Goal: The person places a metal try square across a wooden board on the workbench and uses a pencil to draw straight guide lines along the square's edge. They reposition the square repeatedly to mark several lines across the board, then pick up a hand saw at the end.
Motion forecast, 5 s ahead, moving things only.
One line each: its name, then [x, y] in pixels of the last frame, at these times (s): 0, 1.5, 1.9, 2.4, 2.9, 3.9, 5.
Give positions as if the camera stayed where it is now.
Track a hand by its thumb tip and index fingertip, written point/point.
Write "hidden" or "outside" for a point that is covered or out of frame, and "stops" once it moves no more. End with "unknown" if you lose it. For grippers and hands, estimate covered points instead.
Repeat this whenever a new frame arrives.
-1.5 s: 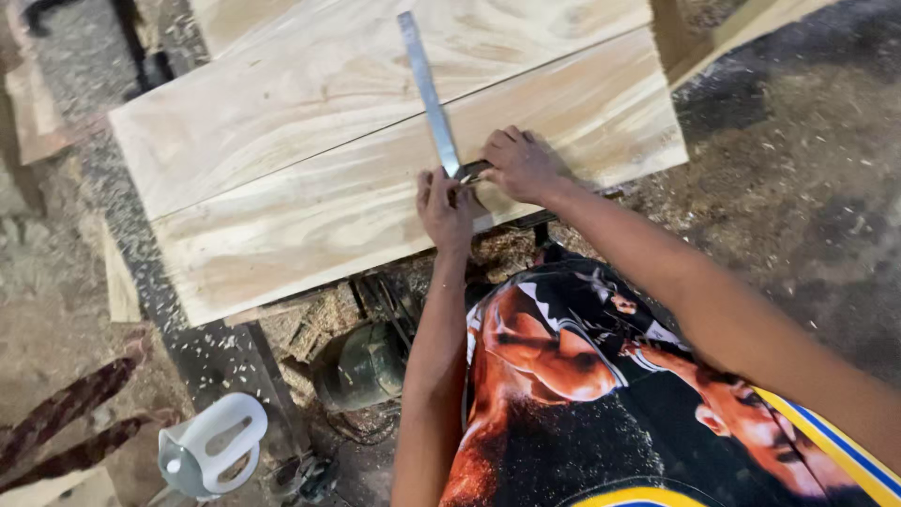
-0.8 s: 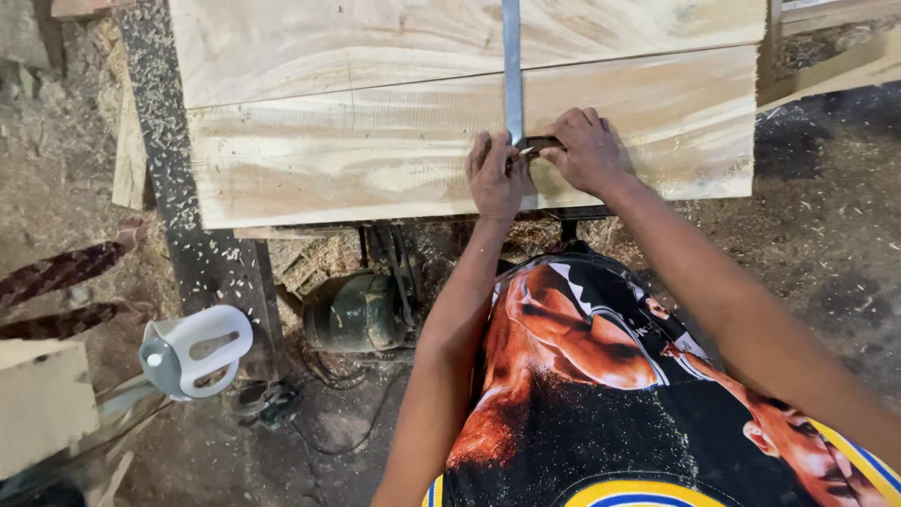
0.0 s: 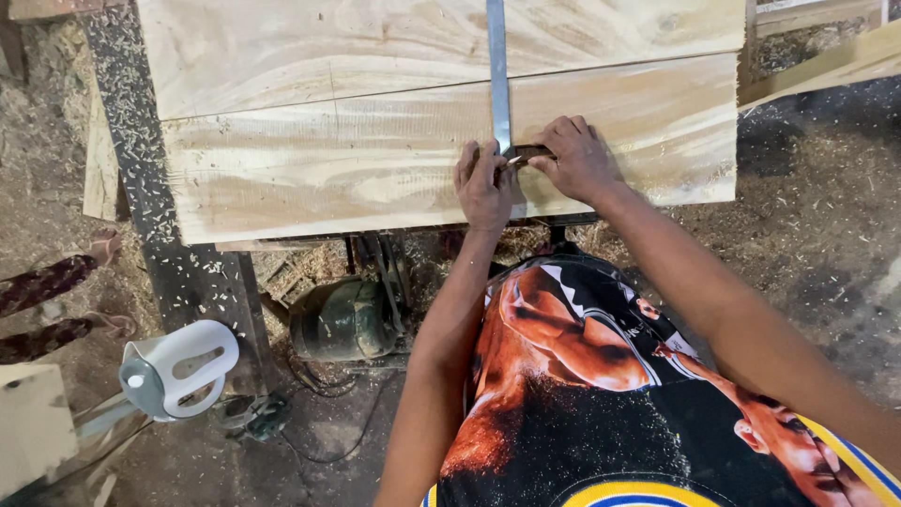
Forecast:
metal try square: [500, 93] [494, 124] [488, 93] [486, 103] [478, 98] [475, 99] [675, 64]
yellow pencil: [512, 161] hidden hidden hidden hidden [434, 189] [667, 127]
left hand: [507, 166]/[495, 140] [484, 64]/[480, 68] [484, 110]/[479, 102] [463, 48]/[459, 52] [472, 119]/[467, 121] [437, 197]/[434, 197] [665, 135]/[659, 123]
right hand: [532, 166]/[535, 141] [507, 120]/[485, 45] [505, 113]/[485, 50] [493, 124]/[482, 45] [480, 126]/[472, 47] [494, 175]/[496, 150] [686, 138]/[690, 111]

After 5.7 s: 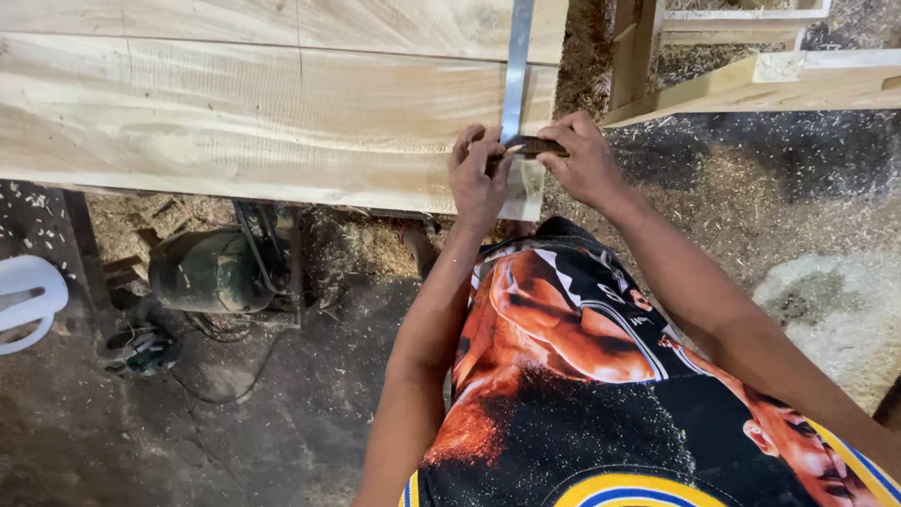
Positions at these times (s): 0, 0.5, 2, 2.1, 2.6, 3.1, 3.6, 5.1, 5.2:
metal try square: [515, 82] [516, 82] [514, 76] [514, 75] [517, 74] [518, 87] [511, 125] [503, 72] [503, 73]
yellow pencil: [512, 149] [513, 151] [511, 151] [511, 152] [512, 150] [493, 131] hidden hidden hidden
left hand: [508, 159]/[498, 149] [508, 161]/[498, 139] [509, 160]/[499, 150] [510, 161]/[499, 150] [512, 161]/[501, 150] [494, 139]/[485, 134] [513, 26]/[507, 31] [505, 110]/[496, 101] [496, 111]/[486, 110]
right hand: [541, 161]/[541, 138] [540, 164]/[541, 138] [535, 165]/[538, 141] [536, 165]/[540, 141] [516, 112]/[536, 7] [520, 119]/outside [521, 115]/outside [524, 92]/outside [515, 112]/outside

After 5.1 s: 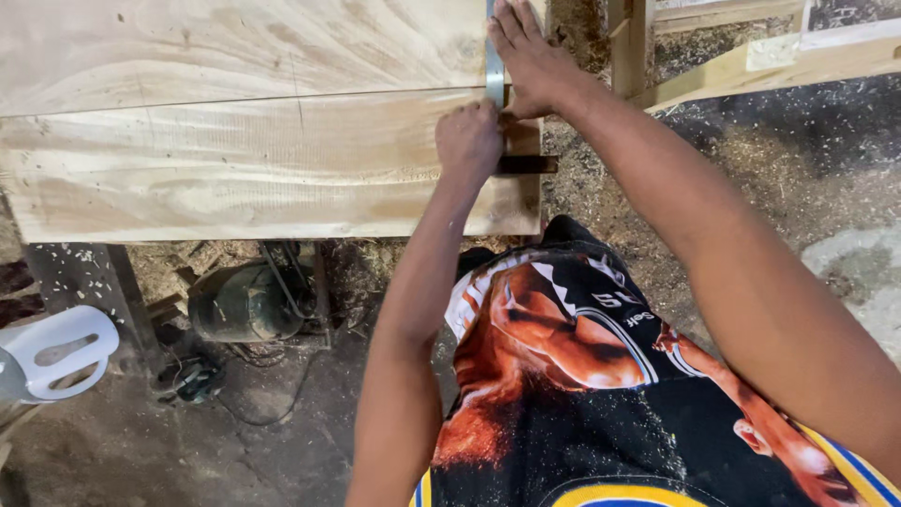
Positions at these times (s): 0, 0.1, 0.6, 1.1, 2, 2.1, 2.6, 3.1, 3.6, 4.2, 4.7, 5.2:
metal try square: [494, 90] [493, 92] [492, 91] [493, 74] [489, 94] [490, 89] [494, 95] [492, 67] outside outside [344, 88] [289, 190]
yellow pencil: hidden hidden hidden hidden [455, 143] [448, 179] [437, 240] [437, 207] [477, 99] [416, 125] [386, 272] hidden
left hand: [500, 126]/[490, 119] [491, 129]/[482, 129] [488, 121]/[477, 118] [485, 81]/[479, 82] [455, 153]/[452, 155] [450, 181]/[442, 183] [435, 250]/[432, 238] [436, 214]/[435, 211] [483, 112]/[482, 112] [428, 131]/[419, 129] [394, 263]/[382, 261] [300, 316]/[307, 311]
right hand: [516, 107]/[491, 14] [509, 127]/[498, 20] [500, 121]/[490, 14] [500, 130]/[491, 18] [492, 127]/[481, 11] [492, 121]/[484, 3] [517, 168]/[519, 128] [523, 155]/[518, 128] [570, 23]/outside [483, 42]/[469, 17] [406, 156]/[395, 138] [343, 255]/[330, 237]

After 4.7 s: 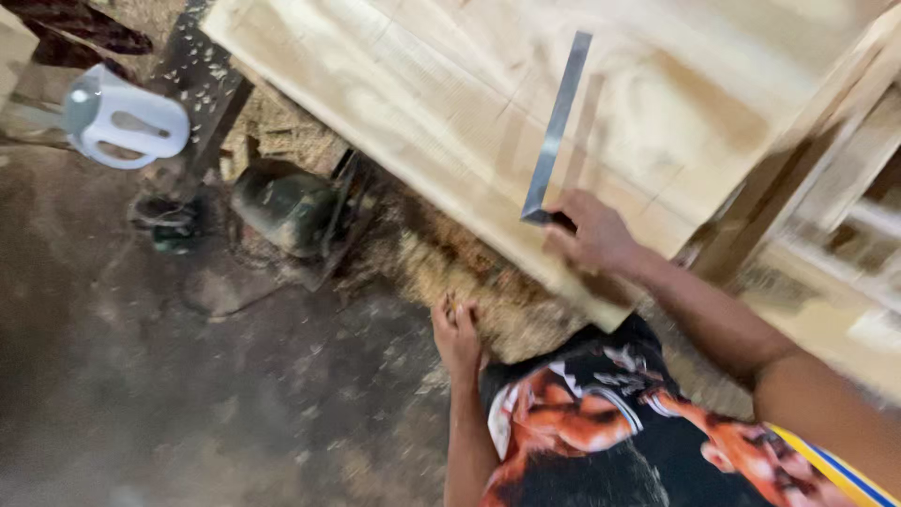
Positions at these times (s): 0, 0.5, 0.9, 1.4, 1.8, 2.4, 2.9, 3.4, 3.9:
metal try square: [549, 149] [444, 185] [432, 86] outside outside outside outside stops
yellow pencil: [449, 300] hidden hidden hidden hidden hidden [398, 46] [391, 41] [384, 35]
left hand: [462, 298]/[452, 289] [349, 279]/[355, 279] [361, 209]/[364, 208] [371, 80]/[370, 74] [416, 33]/[407, 0] [413, 31]/[409, 8] [413, 36]/[409, 14] [405, 28]/[398, 4] [401, 24]/[398, 6]
right hand: [552, 231]/[553, 211] [439, 264]/[442, 243] [421, 166]/[430, 148] [437, 37]/[441, 10] [435, 38]/[439, 14] [429, 42]/[433, 15] [425, 44]/[432, 18] stops

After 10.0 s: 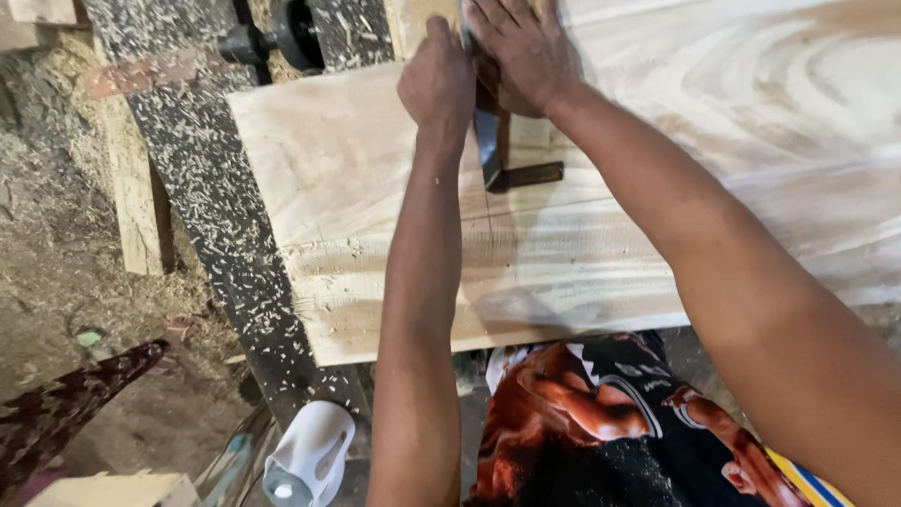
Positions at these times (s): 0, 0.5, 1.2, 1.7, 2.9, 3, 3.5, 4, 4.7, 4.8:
metal try square: [486, 124] [481, 119] [481, 123] [478, 120] [680, 87] [681, 90] [681, 82] stops
yellow pencil: hidden hidden hidden [414, 202] [691, 190] [692, 190] [689, 182] [685, 182] [692, 186] [693, 185]
left hand: [457, 34]/[443, 35] [458, 82]/[451, 85] [449, 30]/[440, 28] [419, 209]/[419, 210] [684, 194]/[677, 162] [689, 191]/[681, 168] [689, 187]/[680, 174] [688, 186]/[672, 165] [694, 190]/[682, 184] [694, 189]/[683, 184]
right hand: [476, 57]/outside [471, 66]/outside [471, 58]/outside [464, 66]/outside [714, 147]/[723, 126] stops

